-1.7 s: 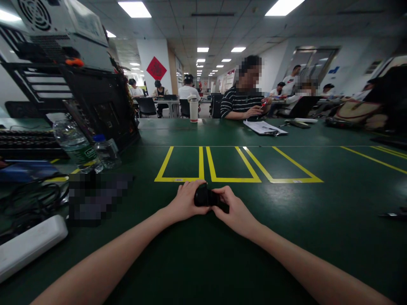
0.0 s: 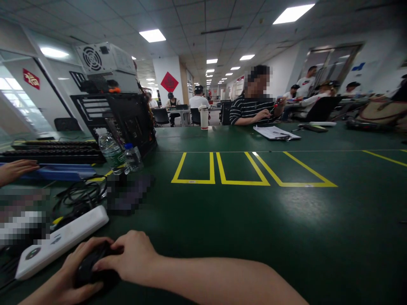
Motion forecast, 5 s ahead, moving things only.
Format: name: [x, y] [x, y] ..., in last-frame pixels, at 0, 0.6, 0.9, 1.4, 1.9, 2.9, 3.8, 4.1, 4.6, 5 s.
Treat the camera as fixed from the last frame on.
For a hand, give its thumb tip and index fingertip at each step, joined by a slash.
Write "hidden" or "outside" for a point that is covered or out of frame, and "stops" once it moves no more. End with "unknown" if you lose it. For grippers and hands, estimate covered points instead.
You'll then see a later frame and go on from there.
black computer mouse: [93, 264] [214, 189] stops
left hand: [110, 268]/[114, 237] [220, 201]/[219, 180] [219, 203]/[219, 180] stops
right hand: [89, 270]/[105, 258] [219, 192]/[217, 182] [222, 189]/[219, 185] [220, 196]/[218, 187] [219, 194]/[217, 187] [219, 191]/[218, 186] [219, 195]/[218, 187] [219, 190]/[218, 186] [220, 190]/[218, 187] [219, 195]/[218, 188]

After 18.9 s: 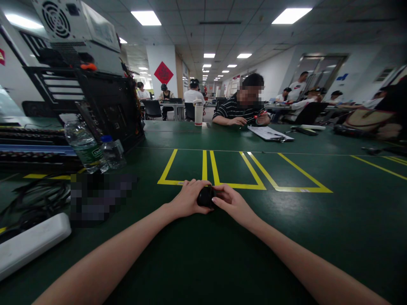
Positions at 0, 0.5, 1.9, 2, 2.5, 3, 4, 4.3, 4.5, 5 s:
black computer mouse: [205, 196] [206, 197] [205, 197] [206, 197] [204, 194] [204, 191] outside outside [125, 243] [206, 191]
left hand: [211, 211]/[212, 186] [211, 211]/[212, 186] [211, 211]/[212, 186] [211, 211]/[212, 186] [211, 207]/[210, 183] [211, 202]/[205, 184] outside unknown
right hand: [215, 201]/[212, 191] [215, 199]/[212, 190] [215, 201]/[213, 193] [214, 200]/[212, 190] [219, 200]/[215, 187] [217, 206]/[222, 188] outside outside/[52, 291] [133, 245]/[136, 230] [216, 196]/[212, 183]

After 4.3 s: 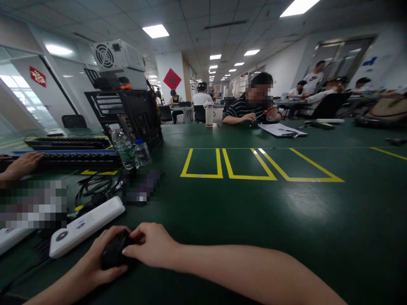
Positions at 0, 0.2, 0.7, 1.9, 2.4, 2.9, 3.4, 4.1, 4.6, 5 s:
black computer mouse: [116, 251] [167, 214] [223, 180] stops
right hand: [124, 252]/[128, 238] [174, 215]/[173, 206] [232, 183]/[227, 174] [230, 183]/[229, 176] stops

